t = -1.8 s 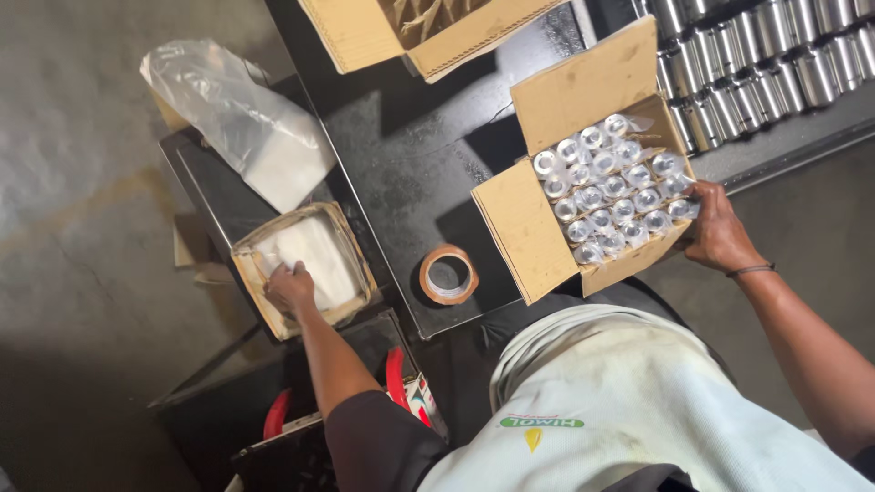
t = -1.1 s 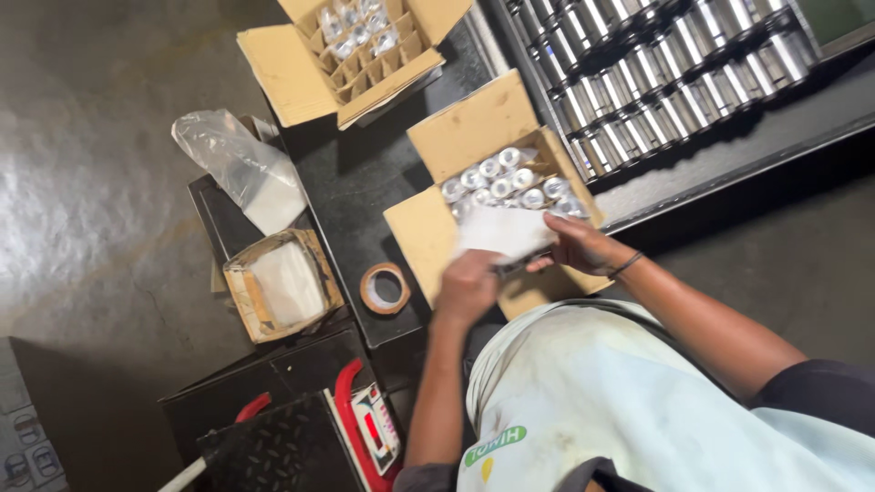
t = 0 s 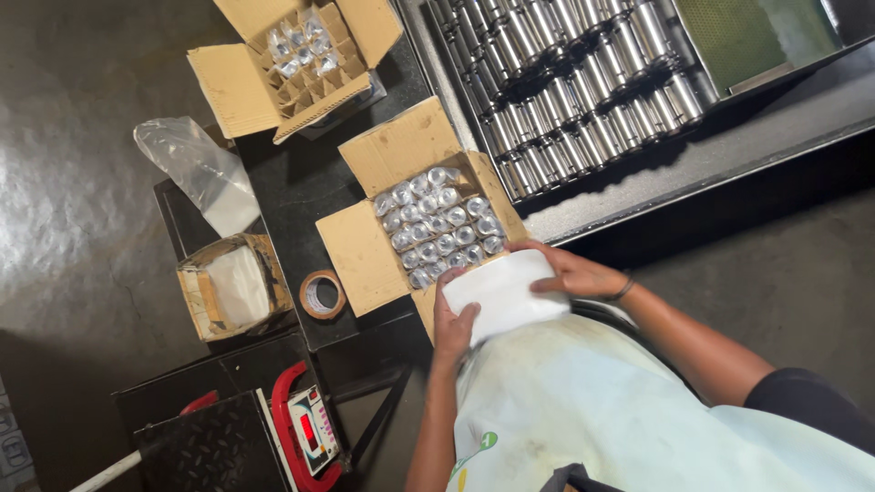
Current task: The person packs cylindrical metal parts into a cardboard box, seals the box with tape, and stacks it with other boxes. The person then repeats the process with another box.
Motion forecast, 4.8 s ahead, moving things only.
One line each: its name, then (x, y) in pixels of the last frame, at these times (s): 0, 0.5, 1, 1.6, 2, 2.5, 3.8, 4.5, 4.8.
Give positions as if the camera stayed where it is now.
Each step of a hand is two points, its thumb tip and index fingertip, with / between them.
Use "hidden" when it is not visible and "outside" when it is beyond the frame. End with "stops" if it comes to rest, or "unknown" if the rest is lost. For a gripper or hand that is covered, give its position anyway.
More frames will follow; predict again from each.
stack of small plastic bags: (503, 295) (487, 287) (444, 258) (459, 216) (538, 292) (554, 298) (449, 213) (484, 233) (516, 196)
clear plastic bag: hidden hidden hidden hidden hidden hidden hidden (561, 195) (563, 217)
left hand: (474, 307)/(459, 272) (445, 283)/(440, 278) (426, 223)/(429, 214) (474, 204)/(451, 201) (548, 295)/(552, 303) (559, 314)/(569, 321) (371, 183)/(390, 181) (489, 200)/(501, 204) (544, 192)/(537, 188)
right hand: (533, 283)/(513, 254) (521, 283)/(506, 275) (480, 286)/(463, 256) (487, 245)/(475, 215) (522, 279)/(513, 288) (533, 304)/(512, 292) (491, 227)/(494, 225) (565, 181)/(567, 190) (565, 208)/(565, 175)

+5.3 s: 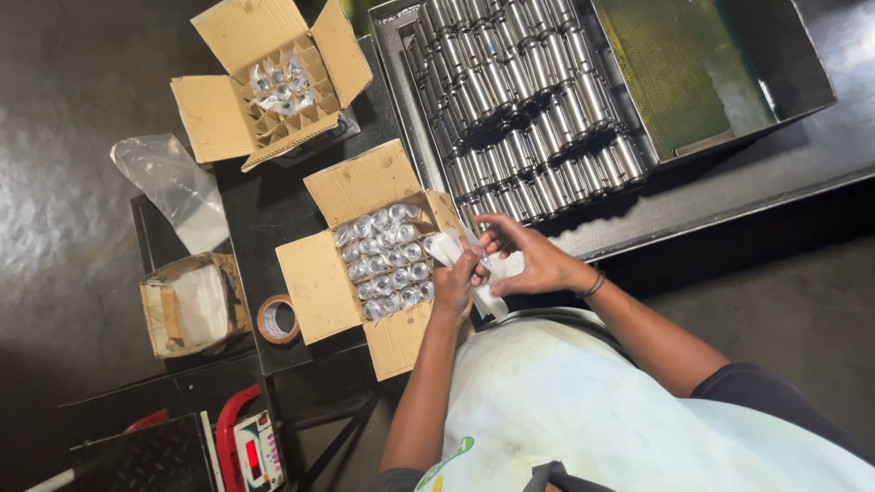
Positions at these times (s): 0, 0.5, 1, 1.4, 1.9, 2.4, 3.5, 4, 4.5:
stack of small plastic bags: (465, 271) (438, 278) (450, 278) (464, 278) (410, 270) (458, 287) (424, 323) (428, 315) (422, 278)
clear plastic bag: (503, 267) (491, 230) (507, 200) (490, 282) (434, 243) (419, 243) (446, 215) (428, 227) (428, 227)
shiny metal cylinder: hidden hidden hidden hidden (604, 108) (463, 249) (446, 215) (428, 227) (428, 227)
left hand: (473, 253)/(477, 247) (448, 247)/(449, 251) (467, 257)/(465, 256) (491, 266)/(486, 266) (428, 262)/(419, 263) (466, 289)/(458, 266) (426, 315)/(426, 290) (435, 310)/(405, 266) (399, 259)/(410, 237)
right hand: (492, 298)/(474, 218) (513, 223)/(500, 213) (534, 202)/(521, 191) (486, 280)/(470, 249) (604, 122)/(620, 110) (477, 262)/(478, 251) (453, 209)/(445, 208) (429, 304)/(404, 287) (460, 320)/(461, 313)

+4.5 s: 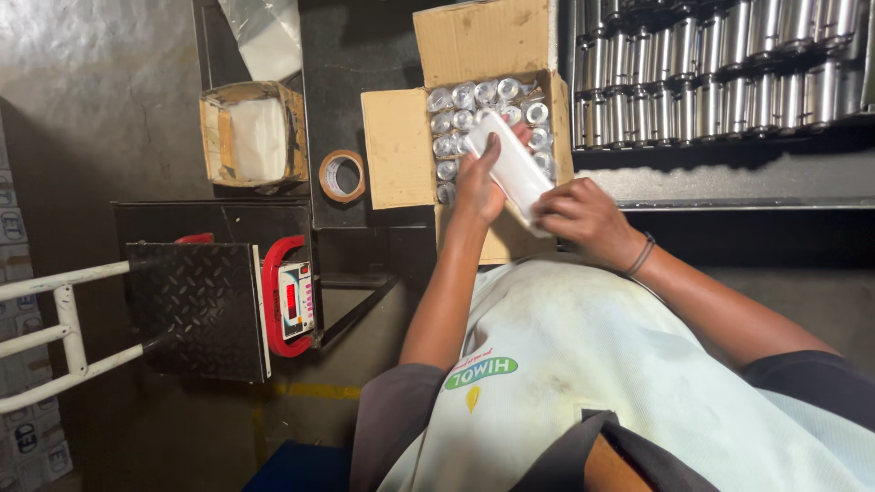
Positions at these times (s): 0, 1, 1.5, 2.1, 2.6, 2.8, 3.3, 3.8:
stack of small plastic bags: (513, 171) (526, 131) (504, 188) (491, 158) (510, 154) (511, 180) (443, 227) (437, 245)
clear plastic bag: hidden hidden (601, 152) (527, 158) (531, 150) (535, 169) (547, 94) (551, 87)
shiny metal cylinder: hidden hidden hidden hidden (562, 163) (532, 171) (547, 94) (551, 87)
left hand: (492, 142)/(507, 122) (526, 123)/(535, 112) (515, 146)/(524, 159) (513, 157)/(499, 157) (529, 151)/(527, 150) (536, 159)/(541, 160) (459, 193)/(460, 200) (448, 244)/(445, 234)
right hand: (542, 227)/(548, 219) (530, 155)/(533, 161) (610, 132)/(607, 148) (626, 103)/(657, 74) (586, 171)/(589, 160) (556, 157)/(548, 147) (532, 97)/(533, 82) (550, 111)/(558, 83)

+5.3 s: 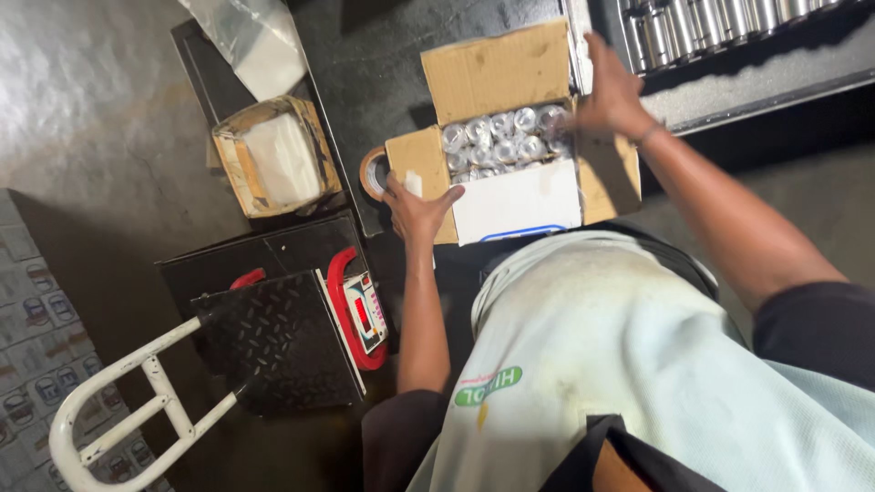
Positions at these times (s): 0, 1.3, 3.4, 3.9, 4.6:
brown tape roll: (379, 172) (379, 172) (519, 178) (505, 284) (464, 288)
stack of small plastic bags: (414, 187) (530, 189) (529, 197) (508, 290) (469, 316)
left hand: (459, 188)/(388, 170) (533, 179)/(514, 152) (550, 180)/(503, 174) (533, 261)/(519, 266) (487, 297)/(470, 291)
right hand: (551, 116)/(586, 24) (538, 159)/(518, 113) (466, 123)/(481, 109) (442, 143)/(461, 129) (480, 281)/(456, 251)

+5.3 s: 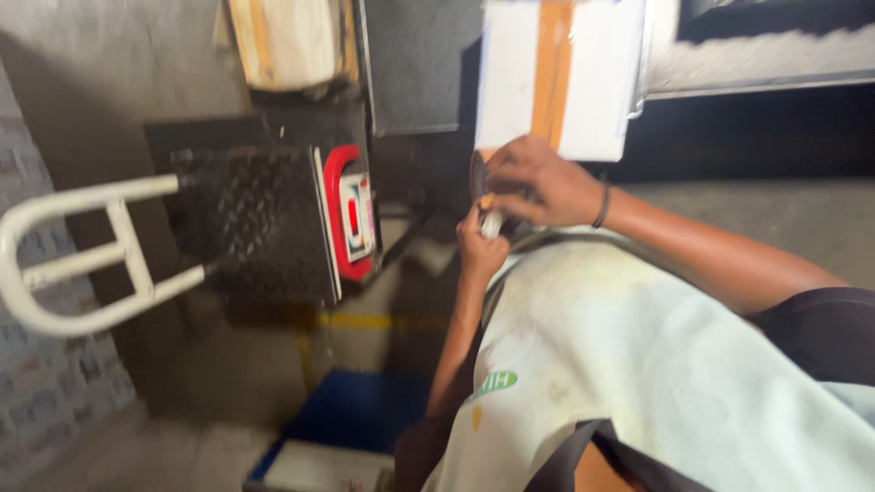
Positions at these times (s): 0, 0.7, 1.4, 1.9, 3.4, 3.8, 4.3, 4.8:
brown tape roll: (487, 178) (504, 163) (505, 166) (506, 162) (506, 153) (505, 154) (532, 194) (530, 176)
stack of small plastic bags: (491, 225) (493, 211) (506, 207) (504, 203) (504, 189) (508, 195) (523, 208) (517, 209)
left hand: (501, 220)/(499, 197) (510, 206)/(507, 190) (516, 207)/(513, 202) (515, 202)/(512, 195) (522, 190)/(512, 176) (530, 194)/(512, 186) (554, 209)/(530, 203) (548, 203)/(534, 199)
right hand: (498, 206)/(493, 187) (508, 181)/(508, 168) (518, 180)/(522, 170) (522, 177)/(521, 167) (522, 167)/(525, 148) (521, 139)/(521, 126) outside (542, 20)/outside

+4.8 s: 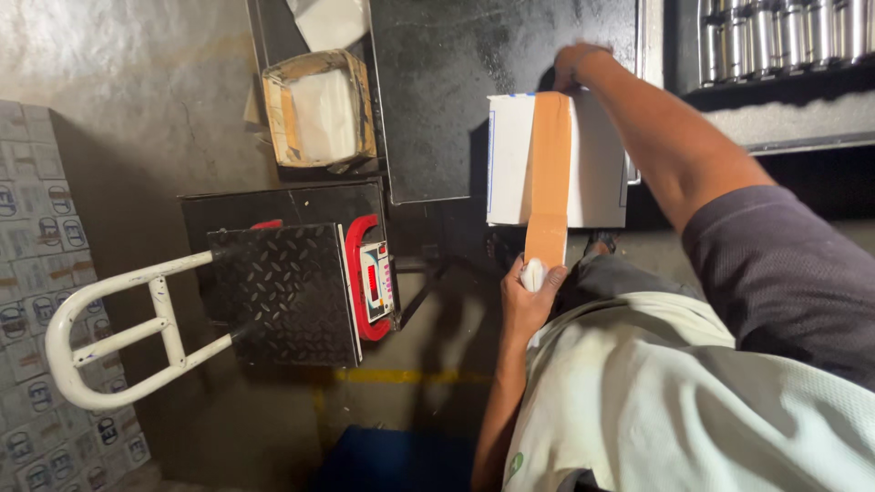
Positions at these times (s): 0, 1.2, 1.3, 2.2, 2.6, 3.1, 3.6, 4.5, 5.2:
cardboard box with white outside: (555, 161) (555, 161) (555, 161) (573, 176) (483, 201) (311, 273) (305, 274) (490, 327) outside
brown tape roll: (544, 249) (538, 255) (542, 253) (423, 162) (423, 162) (423, 162) (423, 162) hidden hidden
stack of small plastic bags: (533, 275) (495, 239) (466, 263) (510, 272) (482, 291) (359, 344) (302, 371) (554, 341) outside
left hand: (563, 270)/(549, 264) (511, 241)/(506, 237) (487, 243)/(486, 243) (509, 227)/(517, 232) (480, 283)/(497, 290) (359, 331)/(361, 327) (293, 354)/(296, 345) (550, 331)/(543, 334) outside
right hand: (544, 99)/(552, 74) (524, 221)/(529, 236) (525, 226)/(530, 235) (640, 119)/(624, 112) (504, 99)/(488, 119) (282, 188)/(293, 192) (257, 194)/(266, 198) (422, 340)/(428, 344) outside

